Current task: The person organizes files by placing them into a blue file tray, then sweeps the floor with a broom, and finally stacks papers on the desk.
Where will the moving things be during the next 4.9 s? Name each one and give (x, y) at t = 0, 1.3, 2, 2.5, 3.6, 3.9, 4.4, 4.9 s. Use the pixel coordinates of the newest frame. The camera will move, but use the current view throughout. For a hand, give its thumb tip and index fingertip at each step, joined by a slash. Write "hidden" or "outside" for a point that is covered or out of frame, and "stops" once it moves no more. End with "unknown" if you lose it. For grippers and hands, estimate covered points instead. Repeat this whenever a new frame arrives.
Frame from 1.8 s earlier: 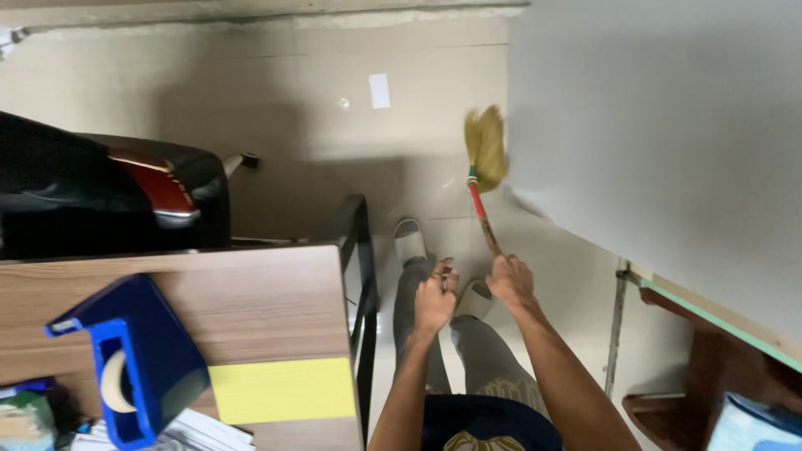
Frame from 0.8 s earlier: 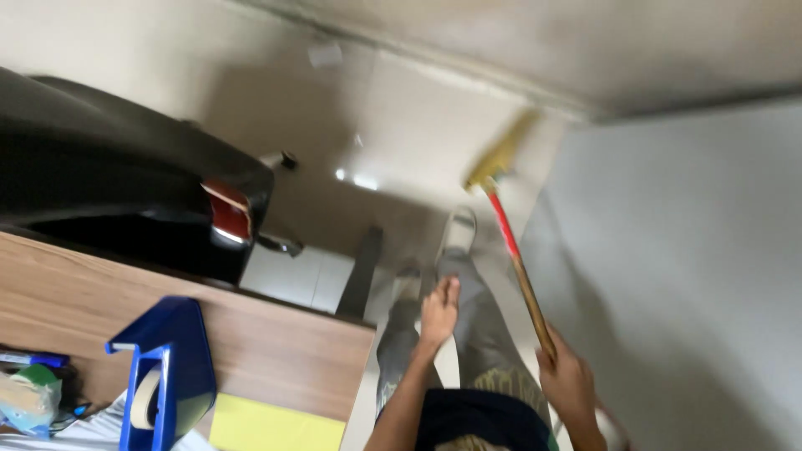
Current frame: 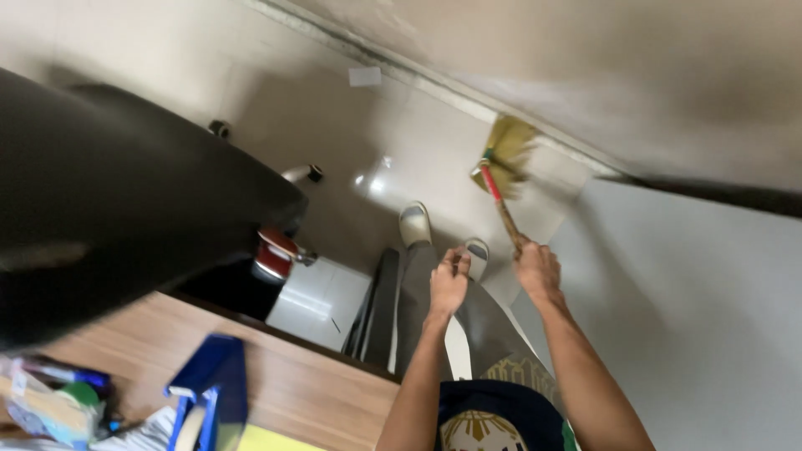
straw broom with red and wooden handle: (490, 180) (496, 187) (569, 185) (522, 164) (509, 195) (421, 147) (346, 79) (453, 135)
left hand: (466, 255)/(461, 248) (479, 245)/(480, 242) (509, 254)/(505, 247) (517, 238)/(515, 233) (498, 221)/(496, 218) (449, 202)/(449, 203) (405, 166)/(411, 164) (446, 134)/(449, 137)
right hand: (516, 252)/(519, 239) (553, 312)/(561, 293) (592, 266)/(599, 258) (546, 263)/(555, 251) (536, 266)/(536, 260) (467, 208)/(465, 206) (423, 136)/(421, 136) (575, 208)/(565, 190)

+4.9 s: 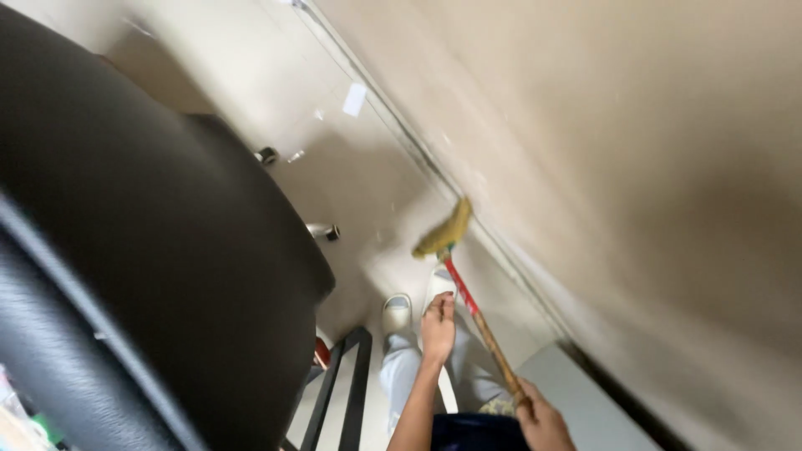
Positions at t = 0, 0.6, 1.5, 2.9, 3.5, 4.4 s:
straw broom with red and wooden handle: (454, 272) (383, 208) (347, 191) (364, 216) outside outside
left hand: (448, 297)/(449, 293) (387, 253)/(385, 247) (349, 225)/(354, 220) (405, 285)/(410, 263) outside outside
right hand: (521, 403)/(521, 378) (415, 256)/(415, 256) (421, 264)/(416, 244) (448, 322)/(441, 298) outside outside

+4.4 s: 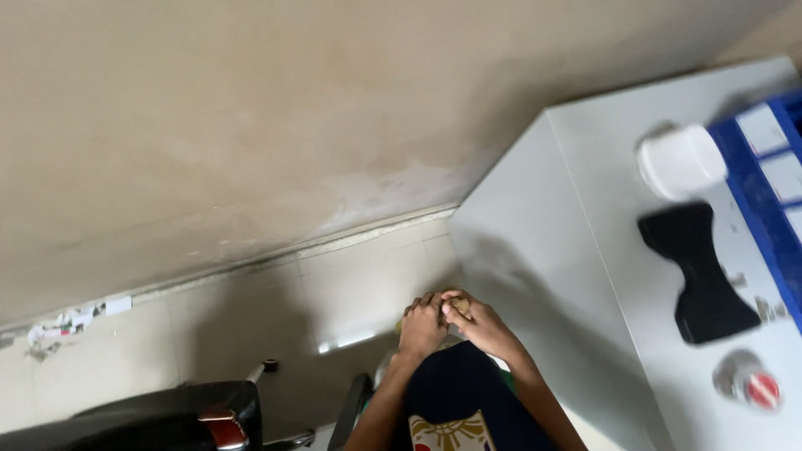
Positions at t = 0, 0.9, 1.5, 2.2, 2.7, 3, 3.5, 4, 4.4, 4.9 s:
straw broom with red and wooden handle: (456, 304) (458, 369) (519, 376) (503, 349) (517, 349) (523, 350) (510, 348) (514, 361) (514, 358) (512, 350)
left hand: (446, 315)/(443, 300) (510, 444)/(513, 417) (582, 435)/(581, 415) (570, 388)/(560, 370) (565, 390)/(555, 367) (564, 387)/(556, 368) (562, 390)/(559, 374) (571, 392)/(559, 372) (572, 395)/(560, 376) (571, 398)/(554, 373)
right hand: (444, 307)/(442, 299) (514, 448)/(519, 427) (590, 428)/(582, 408) (551, 373)/(542, 365) (565, 382)/(563, 368) (567, 393)/(568, 376) (566, 392)/(569, 380) (566, 385)/(566, 376) (572, 385)/(570, 383) (563, 385)/(563, 380)

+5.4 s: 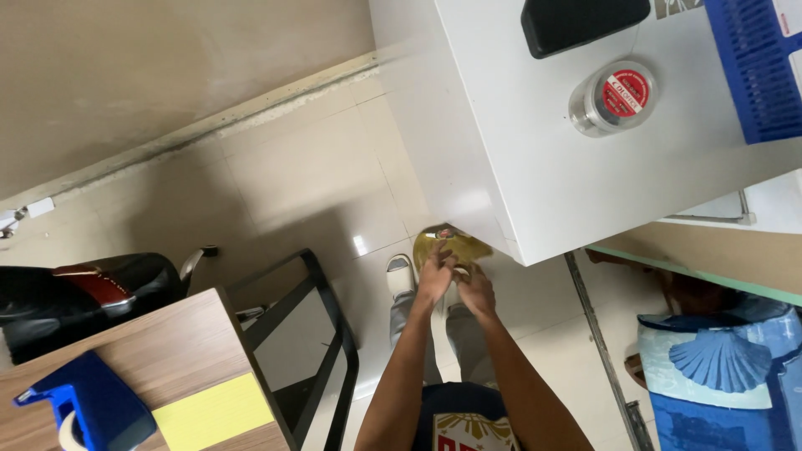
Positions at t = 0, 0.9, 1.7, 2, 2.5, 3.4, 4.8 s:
straw broom with red and wooden handle: (447, 241) (454, 222) stops
left hand: (452, 256)/(444, 238) (443, 403)/(440, 381) outside outside outside outside outside
right hand: (454, 272)/(467, 260) (460, 412)/(454, 390) outside outside outside outside outside

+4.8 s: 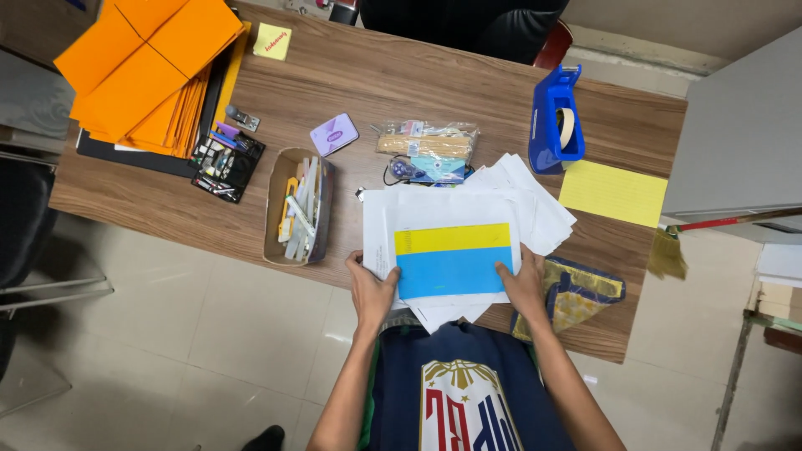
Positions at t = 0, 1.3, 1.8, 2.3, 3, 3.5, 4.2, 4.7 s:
stack of papers with blue and yellow top sheet: (451, 251) (460, 249) (490, 252) (467, 251) (473, 247) (469, 248) (478, 269) (465, 244)
left hand: (398, 269)/(361, 252) (414, 277)/(401, 235) (481, 285)/(458, 242) (430, 273)/(395, 246) (433, 273)/(419, 237) (414, 267)/(413, 233) (424, 251)/(460, 223) (423, 217)/(361, 190)
right hand: (497, 263)/(519, 242) (486, 269)/(531, 248) (506, 274)/(543, 252) (495, 272)/(537, 246) (495, 264)/(533, 245) (505, 253)/(553, 235) (518, 253)/(520, 238) (514, 242)/(517, 229)

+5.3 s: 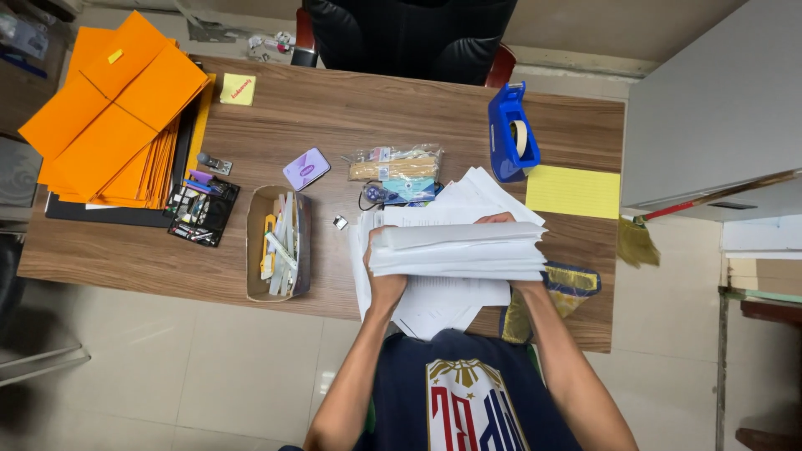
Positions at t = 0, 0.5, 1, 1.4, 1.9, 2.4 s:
stack of papers with blue and yellow top sheet: (456, 251) (439, 236) (466, 290) (572, 345) (704, 412) outside
left hand: (406, 247)/(399, 231) (401, 235)/(384, 228) (431, 272)/(420, 254) (527, 327)/(526, 320) (666, 381)/(654, 350) (784, 412)/(772, 382)
right hand: (485, 236)/(484, 229) (475, 247)/(477, 226) (501, 300)/(512, 275) (606, 353)/(618, 330) (754, 435)/(756, 411) outside

